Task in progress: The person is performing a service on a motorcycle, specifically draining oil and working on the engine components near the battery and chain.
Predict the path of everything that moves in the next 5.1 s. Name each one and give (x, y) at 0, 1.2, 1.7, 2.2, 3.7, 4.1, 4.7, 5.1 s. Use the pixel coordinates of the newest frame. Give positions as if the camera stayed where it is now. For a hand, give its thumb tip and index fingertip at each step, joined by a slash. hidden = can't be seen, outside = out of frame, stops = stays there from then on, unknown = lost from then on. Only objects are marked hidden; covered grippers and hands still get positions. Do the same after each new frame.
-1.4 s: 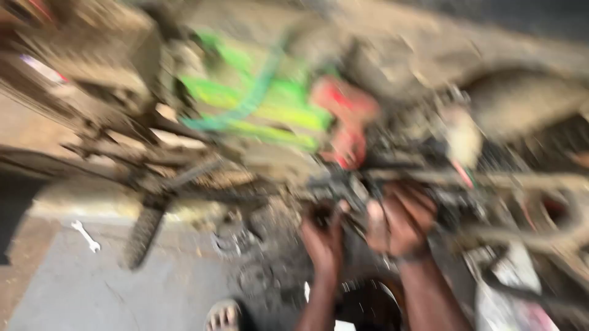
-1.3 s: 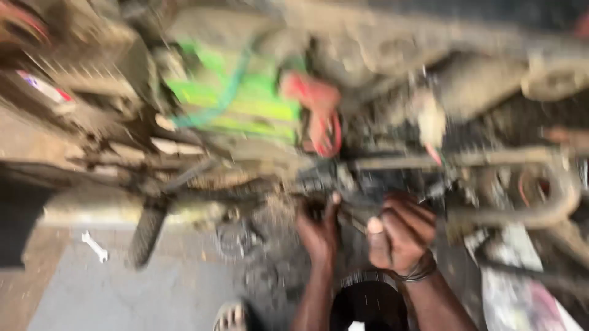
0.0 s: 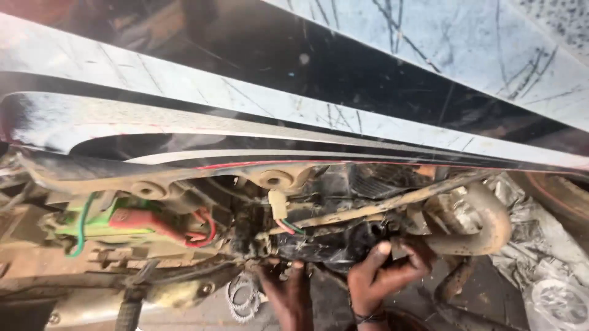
left hand: (295, 265)/(270, 262) (310, 243)/(304, 250) (289, 259)/(271, 247) (287, 259)/(287, 268) (361, 286)/(353, 272) (316, 297)/(306, 274) outside outside
right hand: (388, 248)/(401, 251) (384, 245)/(393, 249) (380, 235)/(391, 240) (375, 243)/(387, 244) (403, 274)/(422, 264) outside outside outside

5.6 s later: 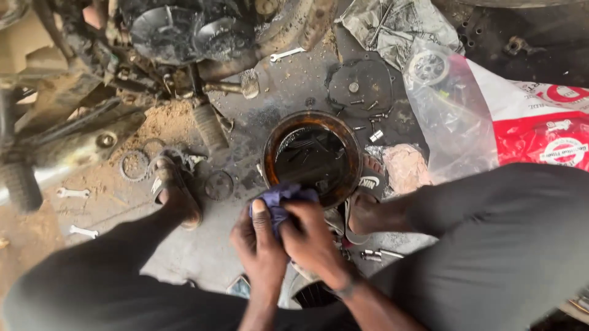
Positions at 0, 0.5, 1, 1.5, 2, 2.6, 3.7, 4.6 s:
blue-purple rag: (283, 202) (247, 221) (236, 236) stops
round metal oil pan: (312, 161) (312, 161) (301, 176) (261, 178) (233, 180) (230, 180) (220, 175) (220, 175)
left hand: (263, 206)/(272, 196) (240, 217)/(229, 216) (264, 198)/(265, 199) (218, 197)/(220, 202) (198, 199)/(189, 194) (197, 202)/(183, 199) (294, 199)/(287, 183) (298, 205)/(291, 190)
right hand: (282, 218)/(271, 207) (369, 183)/(368, 177) (343, 177)/(346, 176) (303, 179)/(303, 170) (289, 181)/(279, 168) (315, 163)/(313, 157) (382, 150)/(381, 143) (377, 140)/(374, 138)

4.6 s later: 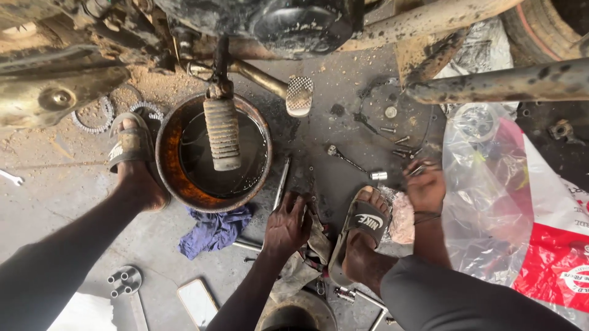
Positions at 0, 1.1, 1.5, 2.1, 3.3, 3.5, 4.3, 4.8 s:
bunch of metal bolts: (405, 147) (405, 147) (404, 141) (414, 159) (422, 172) (409, 178) (437, 233) (213, 233)
left hand: (308, 214)/(305, 195) (302, 219)/(302, 202) (305, 223)/(303, 204) (307, 223)/(306, 208) (309, 226)/(310, 210) (309, 225)/(309, 207) (419, 197)/(456, 213) (178, 207)/(207, 210)
right hand: (425, 162)/(423, 158) (410, 149)/(418, 142) (401, 138)/(410, 144) (409, 148)/(407, 144) (413, 164)/(416, 163) (406, 180)/(409, 170) (446, 232)/(428, 211) (155, 254)/(144, 249)

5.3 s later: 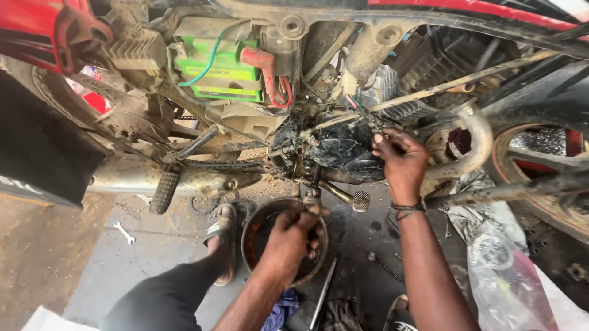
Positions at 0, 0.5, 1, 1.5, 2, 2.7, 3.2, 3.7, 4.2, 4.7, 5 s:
bunch of metal bolts: (311, 230) (320, 246) (320, 254) (314, 235) (301, 234) (308, 247) (308, 243) (311, 250) (295, 231) (296, 244) (298, 253)
left hand: (313, 213)/(327, 213) (323, 231)/(335, 238) (326, 238)/(337, 248) (318, 224)/(332, 227) (299, 216)/(313, 226) (308, 238)/(317, 234) (308, 240)/(319, 234) (309, 239)/(319, 235) (290, 226)/(295, 207) (301, 237)/(310, 228) (313, 252)/(318, 240)
right hand: (378, 139)/(382, 130) (369, 140)/(374, 132) (374, 130)/(397, 132) (352, 176)/(357, 161) (329, 211)/(324, 202) (358, 129)/(363, 125) (358, 122)/(362, 117) (361, 134)/(366, 129) (306, 234)/(299, 223) (343, 144)/(345, 136) (334, 137)/(337, 130)

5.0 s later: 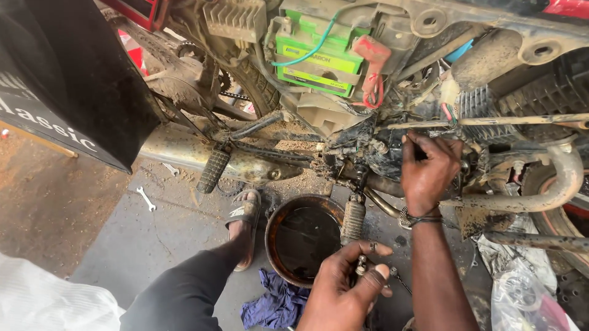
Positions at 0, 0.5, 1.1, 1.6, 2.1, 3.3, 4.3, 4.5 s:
bunch of metal bolts: (363, 267) (356, 266) (363, 278) (364, 277) (364, 287) (372, 288) (379, 258) (383, 251)
left hand: (385, 271)/(387, 256) (380, 269)/(381, 254) (385, 286)/(387, 265) (387, 284)/(387, 266) (391, 284)/(386, 271) (396, 295)/(393, 279) (402, 264)/(404, 246) (397, 254)/(396, 236)
right hand: (404, 140)/(411, 132) (401, 140)/(406, 134) (402, 142)/(408, 134) (400, 139)/(406, 134) (400, 139)/(417, 136) (401, 138)/(411, 140) (392, 129)/(412, 121) (390, 131)/(405, 128)

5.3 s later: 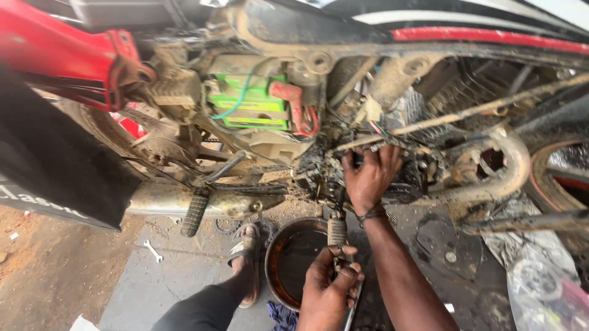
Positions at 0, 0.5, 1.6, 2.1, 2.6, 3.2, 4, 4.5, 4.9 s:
bunch of metal bolts: (341, 267) (333, 270) hidden hidden hidden hidden hidden hidden (344, 183)
single metal bolt: hidden hidden hidden hidden hidden hidden (405, 179) (413, 162) (416, 159)
left hand: (355, 267)/(353, 251) (350, 273)/(348, 256) (344, 151)/(342, 146) (339, 131)/(343, 124) unknown
right hand: (346, 154)/(356, 150) (347, 155)/(358, 158) (343, 152)/(357, 154) (341, 152)/(354, 159) (333, 152)/(348, 149) (350, 157)/(352, 159) (407, 184)/(415, 185) (414, 169)/(419, 173) (418, 166)/(421, 171)

